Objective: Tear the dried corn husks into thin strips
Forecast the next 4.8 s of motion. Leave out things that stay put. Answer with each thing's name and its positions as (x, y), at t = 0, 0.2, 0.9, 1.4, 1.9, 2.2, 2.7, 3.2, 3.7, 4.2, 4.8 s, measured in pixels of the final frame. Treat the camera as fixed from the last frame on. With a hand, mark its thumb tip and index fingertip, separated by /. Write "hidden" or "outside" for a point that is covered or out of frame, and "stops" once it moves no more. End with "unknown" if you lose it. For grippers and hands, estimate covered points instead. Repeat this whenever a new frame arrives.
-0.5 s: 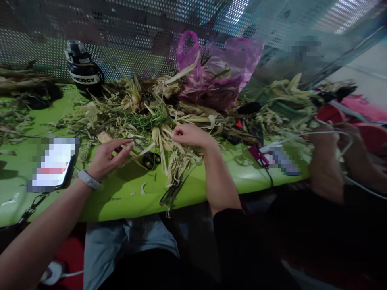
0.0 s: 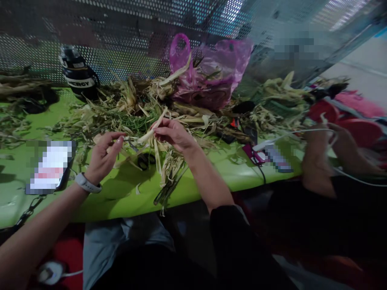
narrow pale corn husk strip: (151, 130) (147, 132) (150, 136) (154, 146) (140, 122) hidden hidden hidden hidden hidden (142, 110)
wide pale corn husk leaf: hidden hidden hidden hidden hidden hidden (166, 110) (169, 105) (154, 111) (155, 110) (154, 115)
bunch of thin green husk strips: (138, 125) (138, 125) (138, 125) (138, 125) (138, 125) (138, 125) (133, 92) (134, 89) (132, 82) stops
left hand: (127, 140)/(130, 135) (140, 147)/(145, 143) (144, 154)/(146, 152) (147, 153)/(147, 153) (136, 126)/(136, 130) (151, 136)/(151, 138) (145, 115)/(136, 98) (151, 111)/(145, 115) (162, 113)/(158, 114) (158, 112)/(159, 111) (153, 118)/(149, 125)
right hand: (154, 131)/(153, 130) (146, 140)/(145, 138) (151, 128)/(155, 132) (178, 119)/(176, 113) (166, 135)/(168, 131) (164, 132)/(165, 133) (174, 116)/(173, 120) (173, 110)/(174, 118) (161, 118)/(163, 124) (164, 113)/(164, 120) (156, 123)/(159, 127)

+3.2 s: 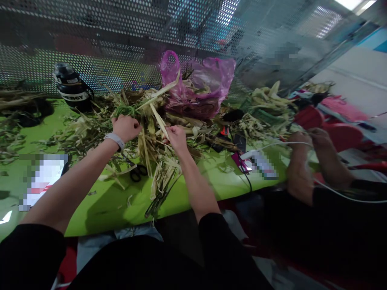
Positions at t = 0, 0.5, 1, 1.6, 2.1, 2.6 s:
wide pale corn husk leaf: (160, 121) (145, 128) (145, 129) (145, 132) (147, 135) (145, 136)
bunch of thin green husk strips: (125, 111) (118, 118) stops
left hand: (143, 127)/(137, 129) (152, 132)/(149, 131) (146, 133)/(148, 130) (144, 136)/(141, 142) (146, 141)/(141, 146) (144, 144)/(139, 150)
right hand: (164, 125)/(165, 133) (151, 135)/(153, 139) (153, 133)/(154, 137) (146, 140)/(150, 143) (145, 146)/(150, 146) (146, 147)/(148, 148)

